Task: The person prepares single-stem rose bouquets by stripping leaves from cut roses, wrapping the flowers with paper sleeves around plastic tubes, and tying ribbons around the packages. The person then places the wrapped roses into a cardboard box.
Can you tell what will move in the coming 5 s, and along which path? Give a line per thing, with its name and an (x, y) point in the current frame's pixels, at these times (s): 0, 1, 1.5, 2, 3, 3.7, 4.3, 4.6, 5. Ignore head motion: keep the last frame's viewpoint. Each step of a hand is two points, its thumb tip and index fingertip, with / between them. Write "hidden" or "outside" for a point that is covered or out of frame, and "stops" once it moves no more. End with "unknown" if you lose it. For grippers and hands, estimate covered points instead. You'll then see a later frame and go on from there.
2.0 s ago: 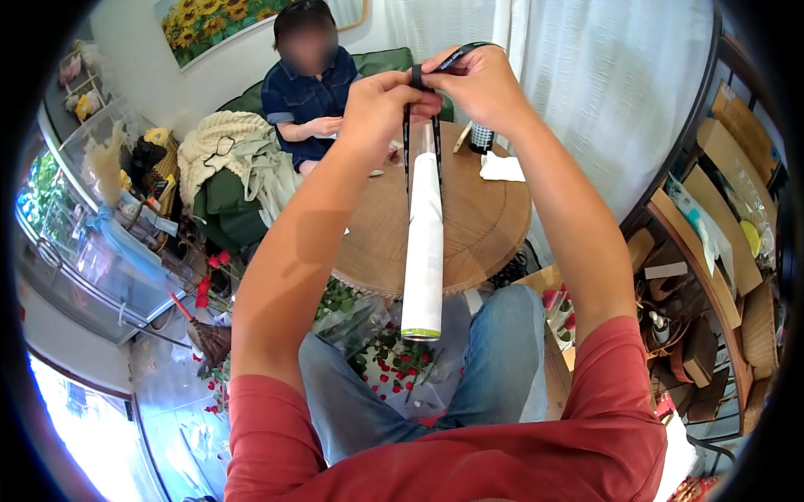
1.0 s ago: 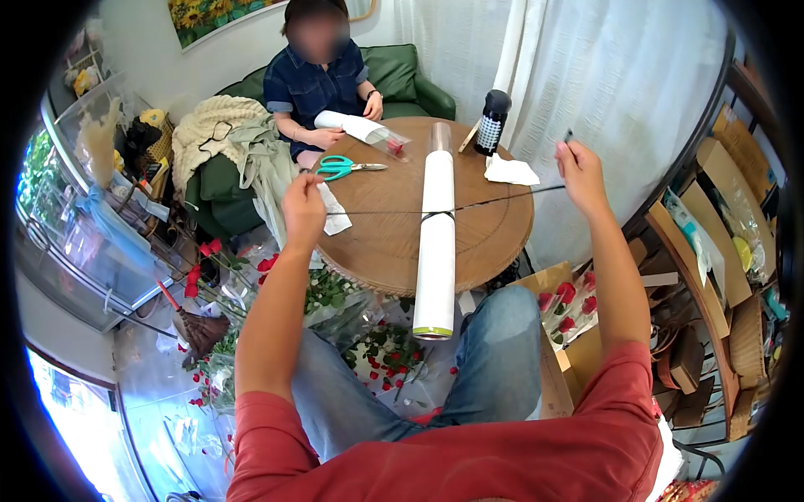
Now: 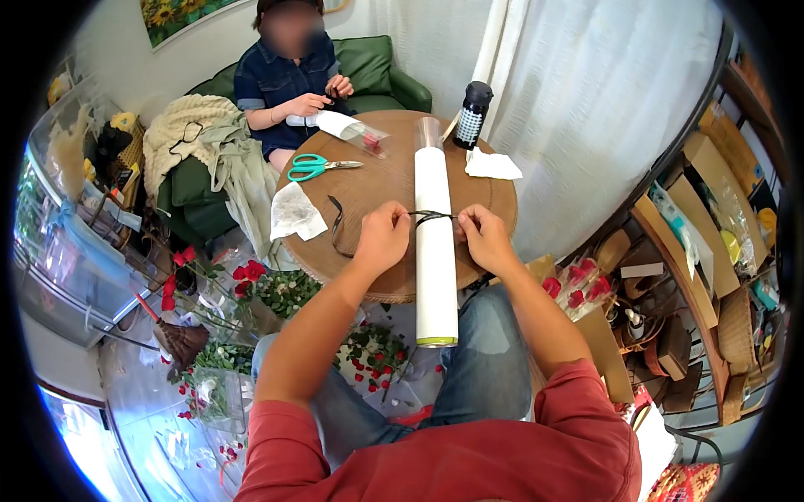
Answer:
white paper and clear film sleeve: (435, 231) (441, 228) (444, 227) (445, 228) (430, 229) (429, 229) (426, 232) (419, 231) (432, 231)
left hand: (408, 216)/(406, 218) (418, 214)/(415, 209) (419, 202)/(423, 208) (414, 209)/(415, 220) (400, 209)/(405, 217) (409, 208)/(413, 220) (408, 214)/(401, 226) (414, 228)/(413, 230) (433, 237)/(430, 235)
right hand: (461, 216)/(461, 221) (468, 203)/(466, 225) (464, 210)/(466, 222) (465, 217)/(465, 226) (458, 178)/(465, 201) (439, 176)/(450, 198) (460, 180)/(469, 199) (451, 218)/(460, 217) (457, 229)/(463, 224)

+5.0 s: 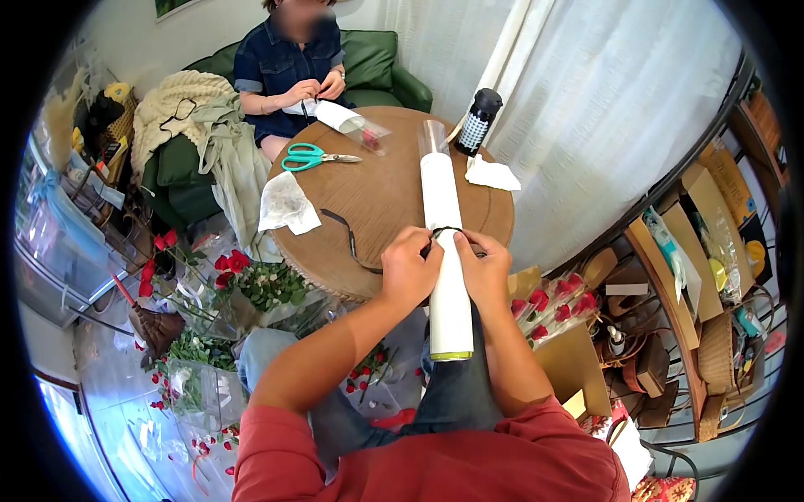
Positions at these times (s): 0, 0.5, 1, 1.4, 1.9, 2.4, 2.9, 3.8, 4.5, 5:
white paper and clear film sleeve: (447, 240) (446, 241) (445, 242) (444, 244) (440, 241) (442, 244) (443, 241) (476, 163) (427, 91) (419, 101)
black ribbon: (445, 230) (444, 229) (443, 233) (441, 235) (438, 234) (441, 237) (442, 238) (467, 223) (465, 187) (457, 192)
clear canister with green label: (451, 355) (450, 356) (447, 356) (447, 355) (447, 348) (459, 346) (464, 344) (463, 343) hidden hidden
clear canister with pink lid sticker: hidden hidden hidden hidden hidden hidden hidden (476, 39) (482, 8) (500, 29)
left hand: (434, 243)/(430, 240) (434, 241)/(431, 234) (433, 243)/(427, 247) (422, 232)/(416, 239) (403, 230)/(392, 242) (385, 237)/(374, 247) (383, 244)/(373, 250) (514, 142)/(472, 118) (498, 99)/(478, 67) (491, 106)/(462, 69)
right hand: (458, 237)/(464, 232) (461, 239)/(465, 233) (460, 241)/(463, 240) (463, 236)/(470, 245) (466, 232)/(489, 243) (484, 233)/(507, 243) (489, 234)/(505, 239) (447, 300)/(472, 256) (401, 232)/(409, 190) (403, 234)/(407, 196)

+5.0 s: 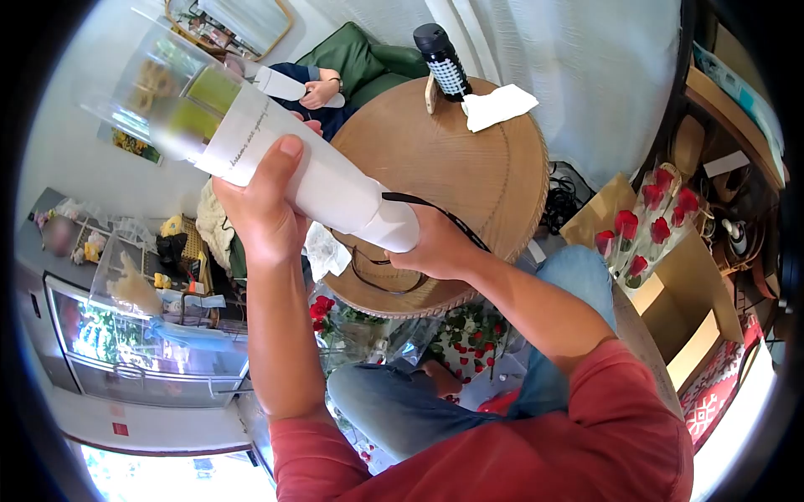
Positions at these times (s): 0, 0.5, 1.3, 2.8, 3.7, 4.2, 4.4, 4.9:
white paper and clear film sleeve: (283, 157) (273, 153) (149, 147) (89, 134) outside (347, 44) (355, 45) (369, 51)
black ribbon: (396, 197) (384, 199) (209, 242) (128, 200) (342, 49) (377, 95) (385, 101) (397, 97)
clear canister with green label: hidden hidden (436, 126) (440, 132) (452, 143) (446, 144) (445, 143) (442, 153)
clear canister with pink lid sticker: (191, 107) (162, 92) (163, 102) (308, 188) stops
left hand: (289, 136)/(272, 107) (267, 119)/(245, 89) (161, 173)/(146, 123) (62, 161)/(71, 112) outside (363, 30)/(325, 39) (374, 38)/(334, 42) (395, 58)/(379, 41)
right hand: (391, 253)/(382, 211) (397, 256)/(397, 207) (429, 166)/(453, 120) (456, 173)/(471, 134) (473, 188)/(483, 143) (471, 187)/(482, 153) (469, 187)/(477, 150) (469, 195)/(475, 156)

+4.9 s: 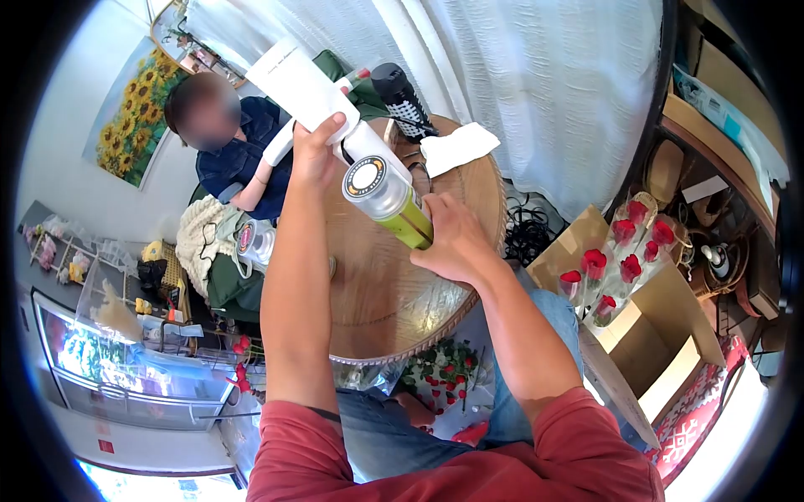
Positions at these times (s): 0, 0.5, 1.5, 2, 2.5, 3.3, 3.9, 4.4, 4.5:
black ribbon: (345, 151) (373, 154) (371, 158) (389, 145) (395, 143) (391, 148) (395, 169) (391, 176) (370, 162)
clear canister with green label: (392, 206) (383, 215) (372, 231) (367, 233) (366, 234) (373, 235) stops
left hand: (340, 112)/(329, 89) (346, 95)/(325, 89) (340, 104)/(334, 93) (363, 107)/(330, 83) (371, 108)/(332, 87) (355, 98)/(326, 84) (365, 111)/(338, 98) (347, 119)/(316, 106) (298, 141)/(298, 131)
right hand: (419, 250)/(426, 208) (414, 261)/(416, 220) (408, 275)/(403, 227) (404, 275)/(401, 229) (402, 276)/(400, 230) (396, 214)/(398, 179) (467, 163)/(465, 157) (482, 153)/(478, 153) (483, 153)/(479, 153)

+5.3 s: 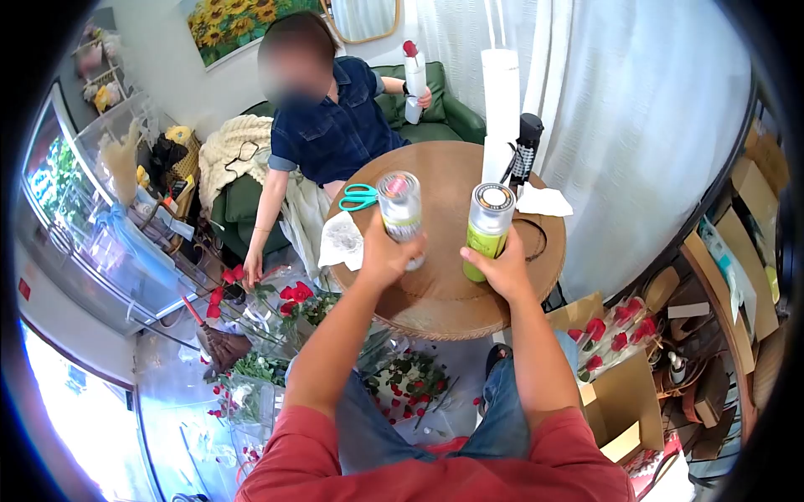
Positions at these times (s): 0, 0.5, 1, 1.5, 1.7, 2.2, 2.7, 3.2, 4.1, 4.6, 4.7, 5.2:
clear canister with green label: (487, 232) (467, 247) (470, 244) (476, 239) (481, 242) (477, 248) (473, 249) (467, 251) stops
clear canister with pink lid sticker: (402, 218) (416, 252) stops
left hand: (424, 237)/(404, 210) (437, 290)/(422, 252) (438, 288)/(415, 246) (437, 287)/(417, 248) (436, 287)/(418, 250) (436, 286)/(419, 248) stops
right hand: (462, 252)/(482, 219) (434, 280)/(450, 245) (444, 281)/(466, 253) (443, 271)/(474, 238) (443, 274)/(474, 241) (442, 275)/(470, 245) (437, 276)/(464, 246) stops

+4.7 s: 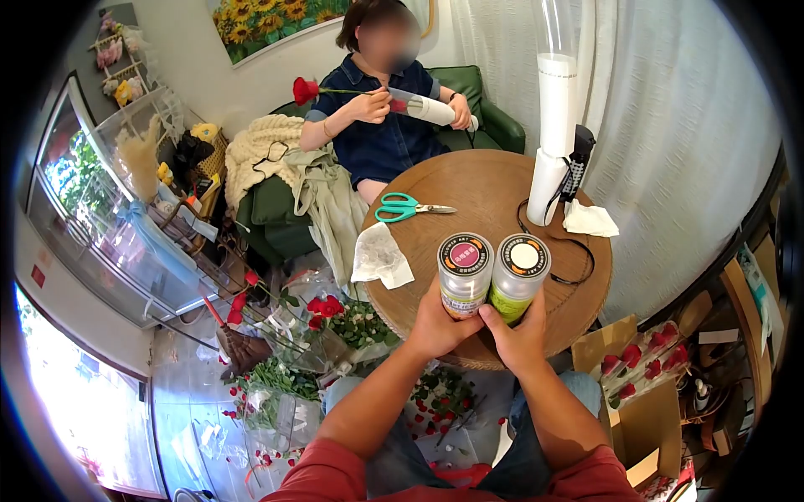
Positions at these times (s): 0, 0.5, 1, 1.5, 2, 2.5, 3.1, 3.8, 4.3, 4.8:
clear canister with green label: (518, 279) (518, 278) (516, 278) (517, 278) (517, 279) (517, 279) (517, 279) (498, 304) stops
clear canister with pink lid sticker: (464, 275) (464, 275) (462, 274) (462, 274) (461, 274) (461, 274) (464, 275) (478, 283) stops

